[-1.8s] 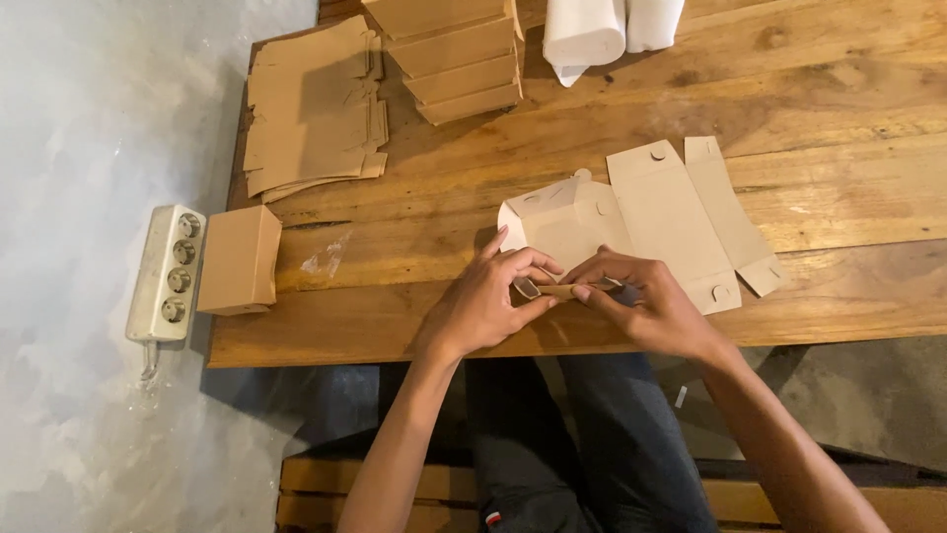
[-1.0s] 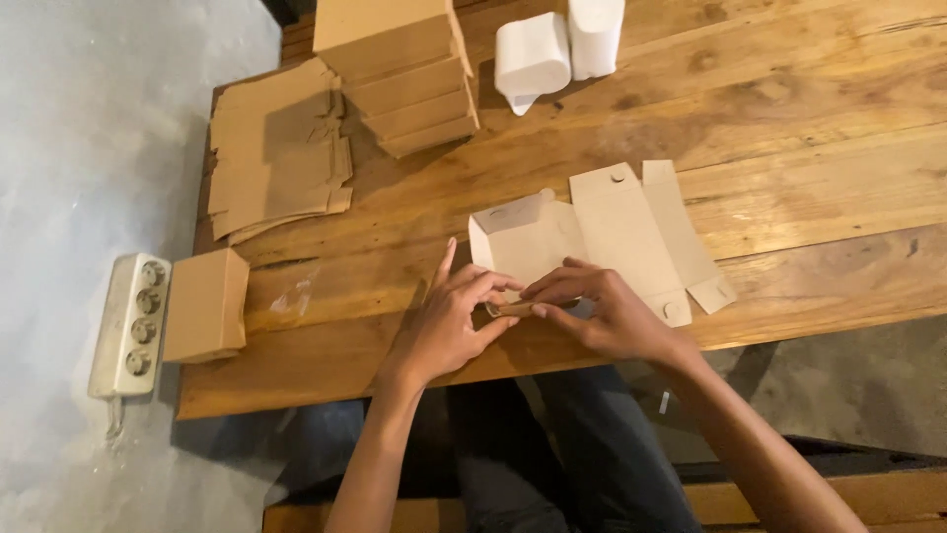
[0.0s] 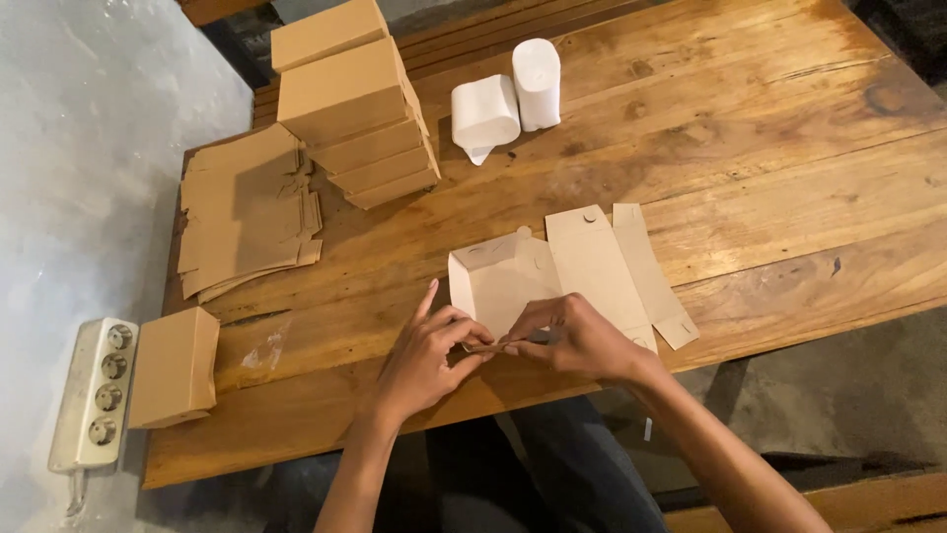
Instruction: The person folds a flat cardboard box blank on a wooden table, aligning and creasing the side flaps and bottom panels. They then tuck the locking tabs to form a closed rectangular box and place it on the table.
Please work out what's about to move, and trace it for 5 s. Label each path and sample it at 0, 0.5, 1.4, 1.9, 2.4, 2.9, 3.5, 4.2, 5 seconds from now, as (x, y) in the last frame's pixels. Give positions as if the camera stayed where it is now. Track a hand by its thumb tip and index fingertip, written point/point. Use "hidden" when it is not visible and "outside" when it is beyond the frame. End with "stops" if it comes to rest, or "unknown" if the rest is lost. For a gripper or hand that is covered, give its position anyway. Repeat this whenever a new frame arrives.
brown cardboard box blank: (562, 281) (563, 280) (568, 276) (569, 277) (572, 273) (567, 264) (554, 283) (545, 296) (538, 301)
left hand: (489, 358)/(488, 341) (492, 358)/(494, 342) (498, 347)/(501, 334) (502, 351)/(495, 342) (500, 352)/(506, 341) (502, 341)/(486, 342) (508, 337)/(504, 326) (509, 333)/(509, 331) (498, 340)/(498, 336)
right hand: (512, 350)/(500, 350) (508, 346)/(507, 349) (510, 334)/(503, 337) (508, 337)/(498, 339) (511, 337)/(498, 334) (546, 297)/(513, 308) (562, 339)/(555, 335) (542, 346)/(538, 329) (521, 353)/(522, 342)

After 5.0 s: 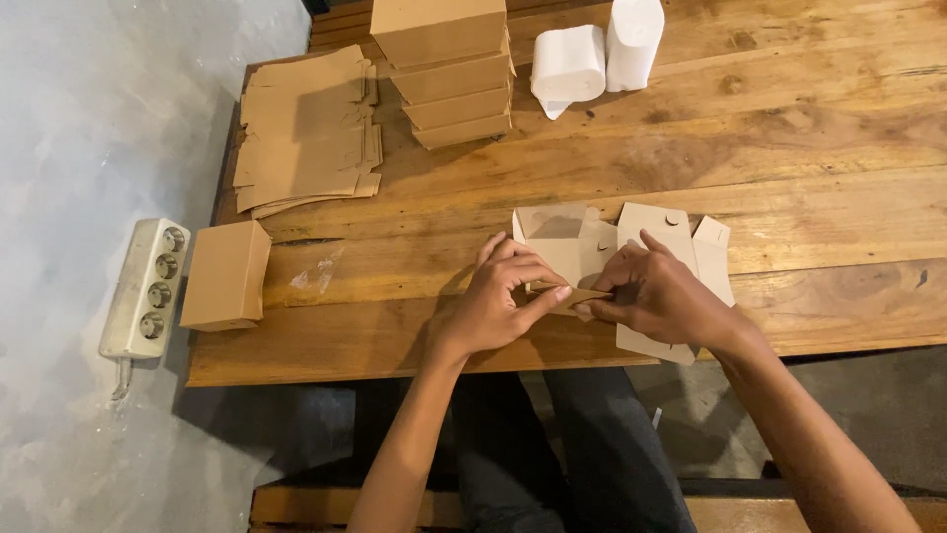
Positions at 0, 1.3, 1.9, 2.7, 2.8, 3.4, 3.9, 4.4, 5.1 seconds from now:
brown cardboard box blank: (614, 264) (637, 253) (595, 302) (515, 276) (515, 281) (564, 272) (565, 277) (561, 276) (569, 274)
left hand: (567, 296)/(567, 293) (581, 311)/(579, 301) (500, 300)/(514, 296) (597, 260)/(576, 247) (588, 254)/(579, 253) (583, 261)/(580, 253) (582, 273)/(581, 262) (599, 275)/(589, 260) (600, 342)/(613, 342)
right hand: (586, 314)/(587, 304) (604, 325)/(596, 296) (633, 237)/(603, 205) (604, 289)/(599, 279) (601, 287)/(597, 279) (609, 287)/(618, 278) (618, 275)/(630, 278) (613, 275)/(622, 269) (649, 214)/(624, 209)

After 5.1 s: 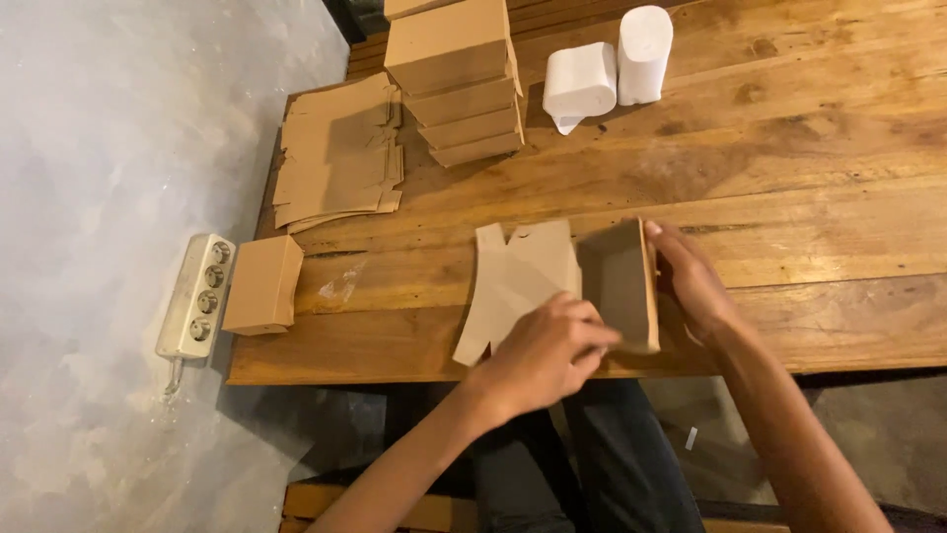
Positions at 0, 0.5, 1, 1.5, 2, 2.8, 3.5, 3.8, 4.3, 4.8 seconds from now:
brown cardboard box blank: (570, 284) (589, 279) (571, 228) (567, 241) (552, 255) (541, 271) (539, 259) (536, 257) (566, 258) (576, 248)
left hand: (597, 351)/(611, 351) (545, 369)/(552, 366) (559, 250)/(563, 255) (596, 248)/(588, 242) (596, 274)/(595, 264) (601, 285)/(593, 273) (607, 278)/(589, 270) (595, 266)/(584, 264) (524, 278)/(500, 266) (495, 271)/(492, 259)
right hand: (647, 226)/(627, 220) (633, 220)/(632, 207) (634, 220)/(640, 202) (625, 243)/(629, 229) (626, 264)/(625, 258) (611, 269)/(610, 259) (591, 278)/(608, 249) (579, 281)/(607, 242) (632, 253)/(640, 208) (630, 242)/(633, 239)

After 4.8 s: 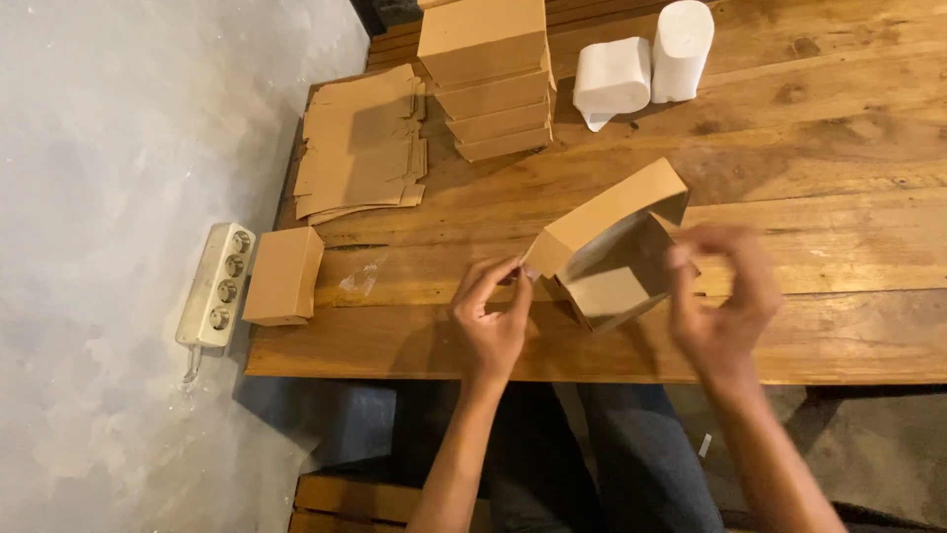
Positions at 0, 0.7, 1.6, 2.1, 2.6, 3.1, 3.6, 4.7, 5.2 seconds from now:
brown cardboard box blank: (614, 249) (649, 250) (672, 274) (670, 280) (604, 304) (614, 284) (622, 290) (630, 293) (660, 264)
left hand: (527, 269)/(525, 257) (587, 295)/(580, 288) (593, 292)/(587, 286) (602, 299)/(581, 279) (537, 254)/(542, 244) (585, 326)/(506, 240) (635, 375)/(564, 268) (649, 364)/(585, 261) (686, 324)/(604, 239)
right hand: (673, 244)/(676, 241) (611, 291)/(611, 289) (610, 298)/(615, 290) (605, 304)/(599, 284) (682, 308)/(716, 247) (652, 303)/(676, 243) (656, 334)/(672, 262) (657, 340)/(666, 274) (679, 308)/(691, 258)

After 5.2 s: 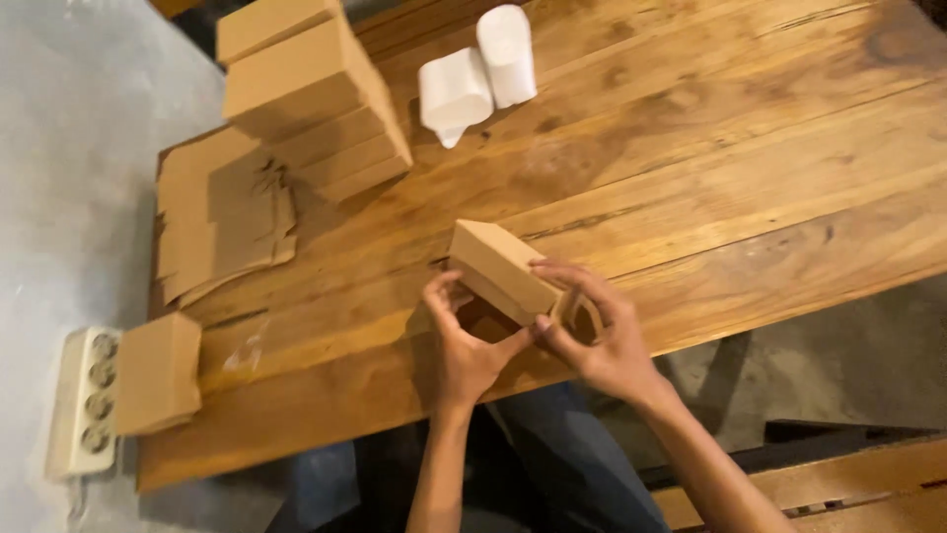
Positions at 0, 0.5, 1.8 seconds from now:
brown cardboard box blank: (511, 278) (501, 217) (425, 192)
left hand: (548, 330)/(459, 264) (507, 285)/(475, 226) (431, 225)/(405, 212)
right hand: (535, 318)/(533, 268) (553, 255)/(529, 246) (488, 216)/(454, 200)

